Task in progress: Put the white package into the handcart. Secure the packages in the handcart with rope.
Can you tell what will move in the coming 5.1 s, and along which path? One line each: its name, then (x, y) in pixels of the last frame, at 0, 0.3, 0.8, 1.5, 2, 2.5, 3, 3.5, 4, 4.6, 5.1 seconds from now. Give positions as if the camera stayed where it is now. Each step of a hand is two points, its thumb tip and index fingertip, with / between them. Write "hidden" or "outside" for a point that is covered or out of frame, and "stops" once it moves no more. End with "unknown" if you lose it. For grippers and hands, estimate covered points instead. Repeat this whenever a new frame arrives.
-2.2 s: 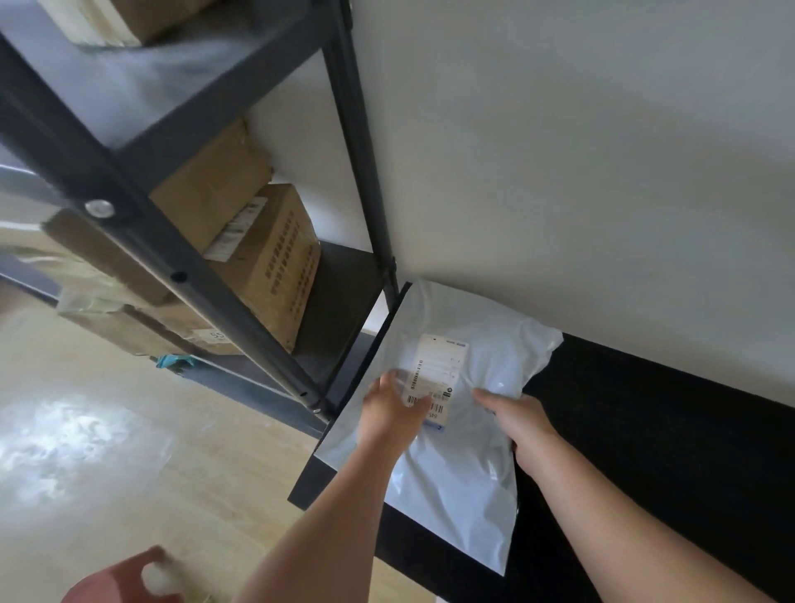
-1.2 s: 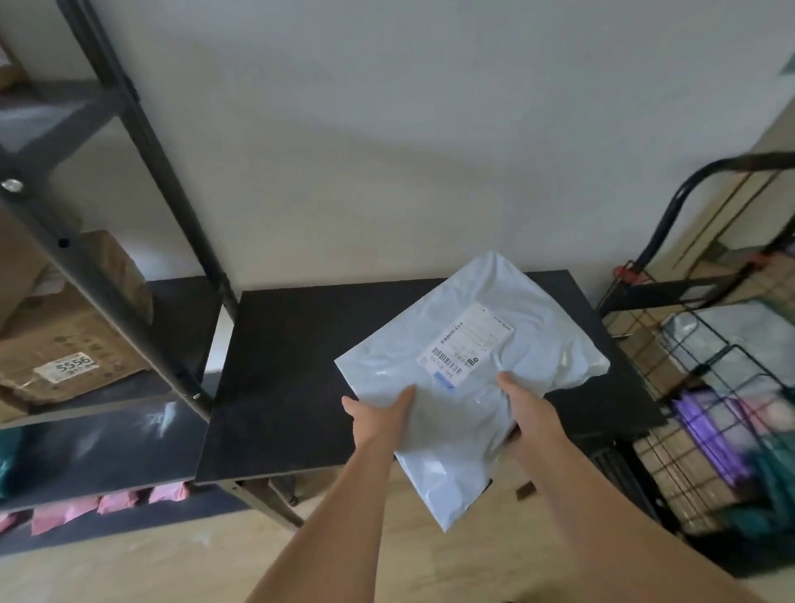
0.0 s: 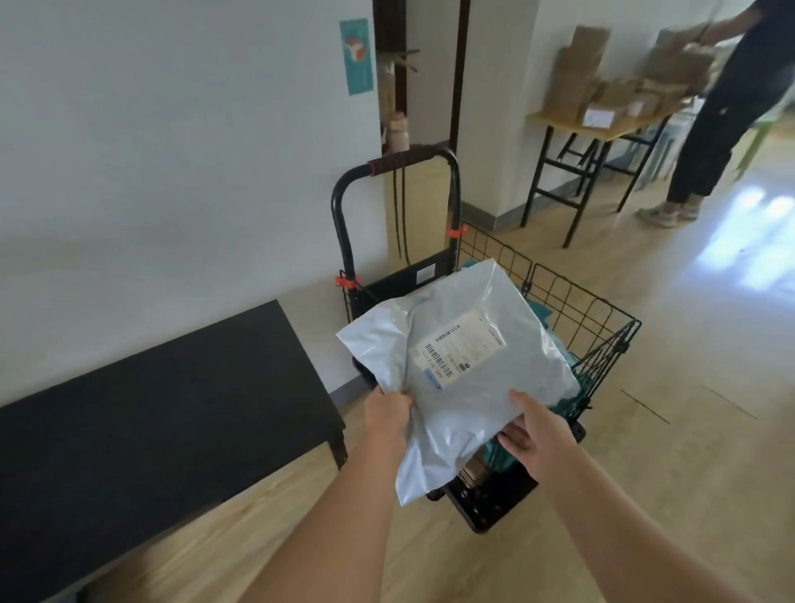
white plastic mailer with blue-marked label: (460, 363) (499, 337) (516, 290) (511, 322) (520, 357) (519, 367) (521, 355) (516, 372) (517, 370) (507, 331) (507, 331)
left hand: (412, 404)/(409, 384) (455, 372)/(446, 357) (476, 314)/(470, 310) (479, 339)/(474, 342) (483, 371)/(468, 385) (480, 396)/(466, 400) (512, 369)/(483, 336) (519, 379)/(483, 350) (520, 380)/(483, 352) (498, 348)/(478, 336) (466, 291)/(454, 286)
right hand: (504, 396)/(508, 403) (548, 373)/(552, 377) (579, 313)/(581, 324) (550, 298)/(556, 304) (556, 339)/(556, 340) (558, 351)/(559, 352) (536, 342)/(515, 325) (530, 372)/(495, 345) (527, 365)/(496, 344) (524, 326)/(509, 322) (484, 282)/(479, 287)

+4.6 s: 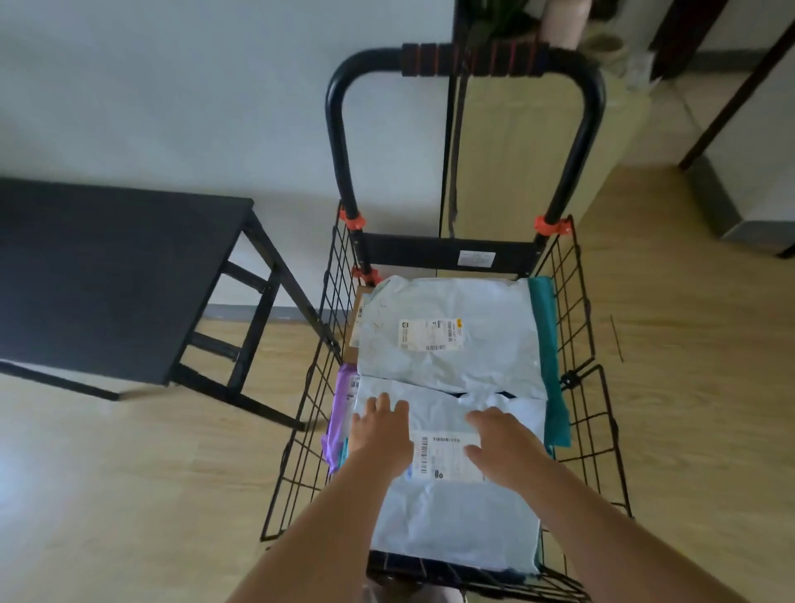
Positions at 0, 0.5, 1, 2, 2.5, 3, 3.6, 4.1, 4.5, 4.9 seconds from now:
dark elastic rope with metal hooks: (457, 143) (457, 143) (457, 143) (466, 136) (481, 131) (507, 44) outside (726, 167) (786, 370) outside
left hand: (401, 437)/(402, 398) (401, 338)/(403, 317) (419, 131)/(420, 116) (447, 50)/(458, 45) (446, 87)/(470, 32) (503, 45)/(507, 4) outside (728, 177)/(750, 206) outside outside
right hand: (466, 440)/(466, 413) (430, 346)/(428, 345) (443, 138)/(440, 149) (474, 55)/(476, 48) (481, 25)/(485, 35) outside outside outside outside outside

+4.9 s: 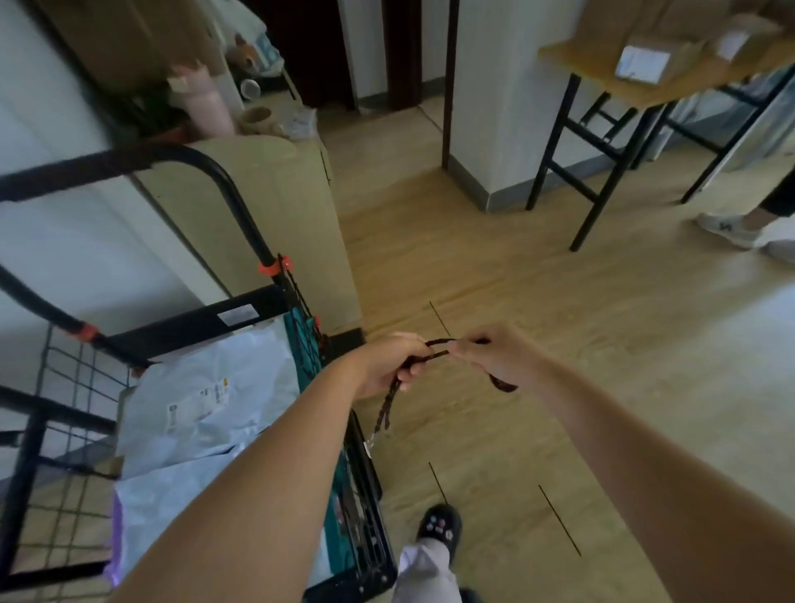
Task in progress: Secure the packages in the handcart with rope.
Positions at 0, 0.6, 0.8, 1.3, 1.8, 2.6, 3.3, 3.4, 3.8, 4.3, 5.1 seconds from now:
dark elastic rope with metal hooks: (437, 351) (459, 365) (427, 372) (399, 380) (393, 380) (371, 357) (369, 350) (369, 350) (370, 368) (349, 370) (332, 382)
left hand: (430, 354)/(431, 361) (429, 361)/(428, 371) (433, 375)/(435, 380) (397, 374)/(395, 377) (386, 381)/(386, 378) (365, 365)/(349, 365) (363, 348)/(356, 351) (361, 348)/(350, 345) (356, 372)/(348, 370) (262, 342)/(274, 339) (314, 381)/(314, 381)
right hand: (447, 348)/(457, 366) (455, 376)/(459, 375) (429, 382)/(415, 363) (399, 373)/(411, 384) (392, 374)/(393, 379) (369, 355)/(373, 359) (376, 340)/(378, 348) (377, 339)/(379, 348) (365, 351)/(368, 358) (352, 361)/(351, 373) (340, 374)/(332, 383)

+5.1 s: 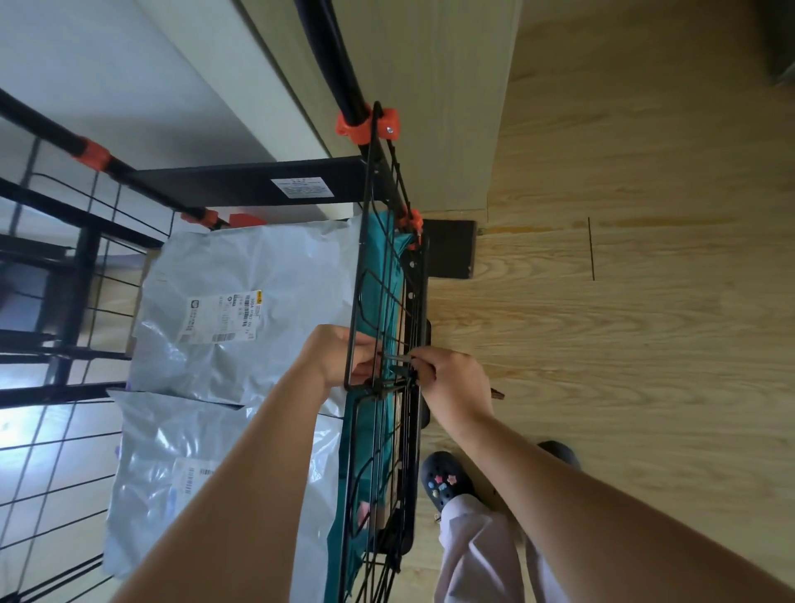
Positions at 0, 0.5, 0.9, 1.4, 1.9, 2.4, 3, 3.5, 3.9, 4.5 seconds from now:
dark elastic rope with metal hooks: (404, 361) (403, 368) (366, 362) (220, 345) (152, 330) (128, 329) (130, 315) (132, 325) (171, 338) (199, 359)
left hand: (377, 351)/(379, 348) (355, 350)/(354, 347) (300, 354)/(300, 349) (188, 352)/(194, 336) (136, 354)/(143, 346) (170, 356)/(144, 337) (176, 355)/(136, 338) (168, 356)/(135, 342) (145, 354)/(160, 349) (297, 286)/(316, 284)
right hand: (420, 356)/(403, 361) (414, 378)/(414, 368) (415, 341)/(403, 355) (217, 341)/(221, 315) (152, 322)/(161, 326) (117, 325)/(135, 327) (128, 313)/(138, 308) (141, 320)/(147, 312) (183, 316)/(193, 319) (402, 291)/(410, 310)

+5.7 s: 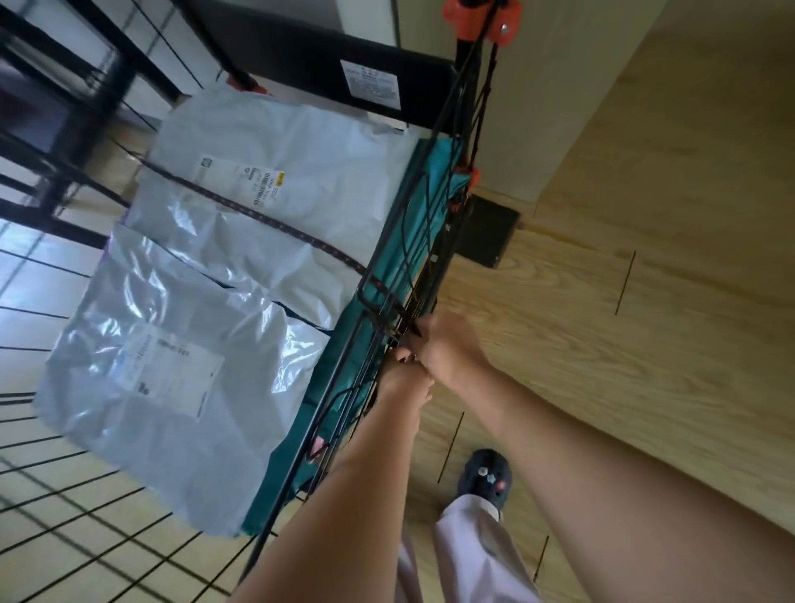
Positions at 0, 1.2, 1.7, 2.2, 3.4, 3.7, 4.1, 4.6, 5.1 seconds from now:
dark elastic rope with metal hooks: (342, 259) (362, 279) (350, 273) (375, 281) (338, 254) (230, 267) (255, 240) (243, 236) (241, 235)
left hand: (421, 363)/(414, 348) (408, 409)/(402, 413) (426, 384)/(420, 411) (341, 334)/(367, 337) (208, 263)/(209, 267) (140, 250)/(144, 251) (122, 244)/(119, 248) (140, 254)/(146, 240) (139, 233)/(132, 227)
right hand: (400, 332)/(405, 346) (421, 411)/(419, 409) (445, 366)/(439, 380) (406, 343)/(402, 353) (382, 234)/(388, 258) (187, 197)/(203, 212) (156, 249)/(172, 255) (147, 212)/(171, 225) (129, 209)/(156, 219)

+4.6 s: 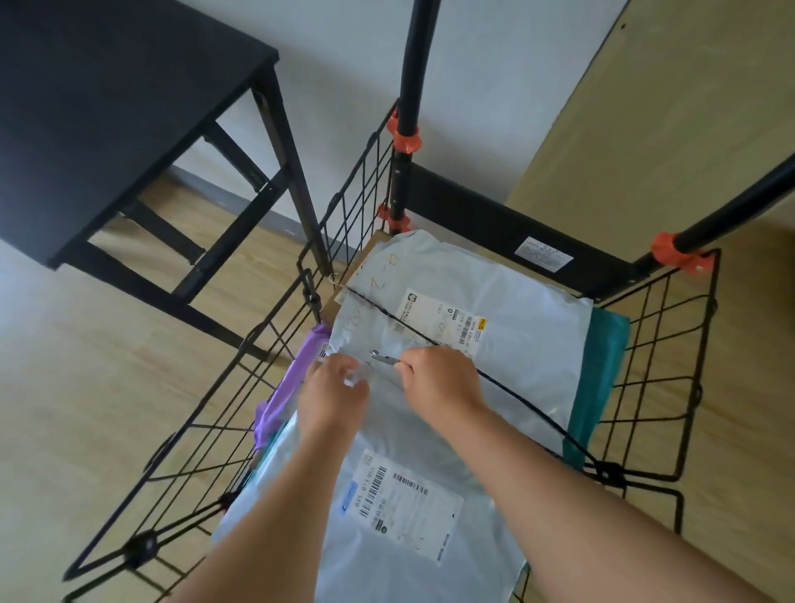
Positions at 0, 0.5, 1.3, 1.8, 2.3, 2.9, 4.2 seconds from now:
dark elastic rope with metal hooks: (503, 390) (496, 388) (447, 360) (436, 351) (441, 355) (435, 348) (415, 332)
left hand: (355, 378)/(357, 363) (353, 356)/(332, 345) (343, 360)/(321, 337) (347, 353)/(311, 329) (350, 354)/(313, 329) (357, 356)/(321, 331) (318, 372)/(318, 364)
right hand: (402, 353)/(407, 361) (379, 346)/(386, 352) (336, 329)/(341, 331) (322, 315)/(326, 316) (324, 317)/(330, 317) (323, 322)/(325, 317) (324, 327)/(323, 327)

